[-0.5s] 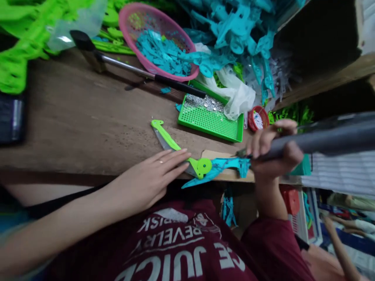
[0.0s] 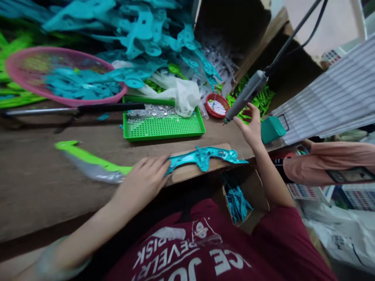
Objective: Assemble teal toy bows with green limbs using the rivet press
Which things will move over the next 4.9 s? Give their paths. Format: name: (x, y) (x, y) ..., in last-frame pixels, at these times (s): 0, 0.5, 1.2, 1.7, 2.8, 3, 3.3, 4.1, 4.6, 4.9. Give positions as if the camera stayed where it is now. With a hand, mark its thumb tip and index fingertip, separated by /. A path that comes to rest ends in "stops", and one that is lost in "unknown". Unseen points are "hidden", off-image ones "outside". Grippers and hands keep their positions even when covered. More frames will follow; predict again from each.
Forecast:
teal toy bow with green limb attached: (183, 159) (141, 174) (138, 170) (166, 163) (175, 156) (180, 157) (179, 159) (182, 157) (146, 164) (137, 167)
green plastic bow limb: hidden hidden hidden hidden hidden hidden hidden (254, 86) (237, 107) (204, 173)
left hand: (169, 172)/(171, 164) (115, 195)/(129, 173) (116, 188)/(135, 165) (241, 124)/(246, 124) (239, 135)/(239, 130) (236, 136)/(239, 131) (243, 131)/(245, 126) (261, 100)/(256, 97) (240, 131)/(232, 132) (214, 181)/(208, 190)
right hand: (235, 118)/(244, 108) (198, 180)/(198, 184) (270, 130)/(269, 126) (215, 169)/(208, 173) (217, 157)/(211, 150) (219, 156)/(213, 152) (204, 164)/(199, 159) (208, 160)/(204, 156) (235, 146)/(231, 144) (217, 168)/(212, 173)

